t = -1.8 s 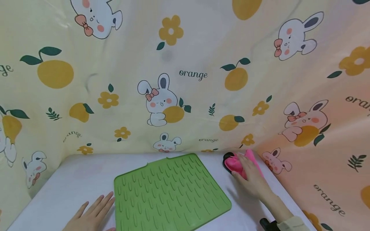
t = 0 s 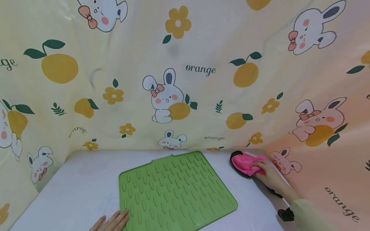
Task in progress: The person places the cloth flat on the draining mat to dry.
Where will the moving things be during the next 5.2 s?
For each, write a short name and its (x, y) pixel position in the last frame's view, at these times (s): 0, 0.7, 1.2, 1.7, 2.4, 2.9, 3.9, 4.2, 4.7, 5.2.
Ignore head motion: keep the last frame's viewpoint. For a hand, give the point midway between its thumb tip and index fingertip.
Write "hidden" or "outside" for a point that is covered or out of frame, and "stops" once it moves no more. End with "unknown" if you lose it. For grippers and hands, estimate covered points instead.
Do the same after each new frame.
pink cloth with black trim: (248, 165) (250, 164) (246, 158) (219, 156) (177, 174) (172, 190) (180, 194) stops
right hand: (255, 171) (261, 164) (257, 158) (231, 156) (190, 173) (184, 195) (182, 168) (174, 171) (174, 177) (177, 172)

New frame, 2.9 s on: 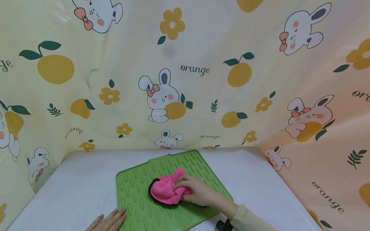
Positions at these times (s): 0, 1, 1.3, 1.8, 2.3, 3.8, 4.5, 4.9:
pink cloth with black trim: (169, 189) (177, 193) (177, 192) (176, 194) (176, 193) (171, 191) stops
left hand: (132, 228) (154, 177) (160, 179) (162, 185) (161, 183) (143, 186) (155, 170) (173, 163)
right hand: (180, 193) (179, 167) (171, 170) (170, 176) (173, 171) (205, 175) (205, 163) (203, 164)

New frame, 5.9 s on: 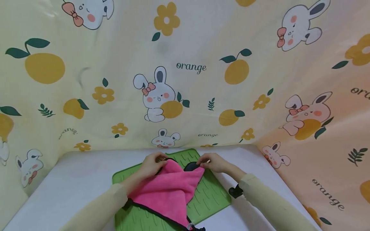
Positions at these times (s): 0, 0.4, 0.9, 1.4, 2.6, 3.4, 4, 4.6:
pink cloth with black trim: (169, 191) (169, 185) (163, 187) (160, 187) (159, 184) (162, 183) stops
left hand: (171, 160) (158, 157) (140, 162) (132, 167) (126, 167) (134, 169) (137, 171) (137, 172)
right hand: (202, 165) (202, 158) (188, 160) (188, 160) (187, 154) stops

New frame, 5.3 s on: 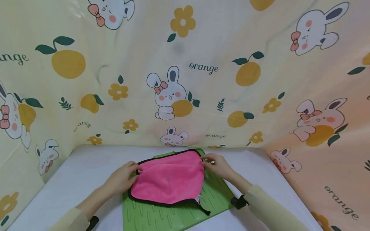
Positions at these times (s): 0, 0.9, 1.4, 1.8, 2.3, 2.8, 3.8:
pink cloth with black trim: (169, 179) (171, 179) (169, 179) (172, 179) (176, 182) (179, 186) (181, 189)
left hand: (144, 173) (142, 200) (142, 198) (147, 203) (162, 214) (171, 226) (159, 190)
right hand: (205, 161) (196, 204) (197, 203) (210, 193) (220, 185) (226, 194) (211, 165)

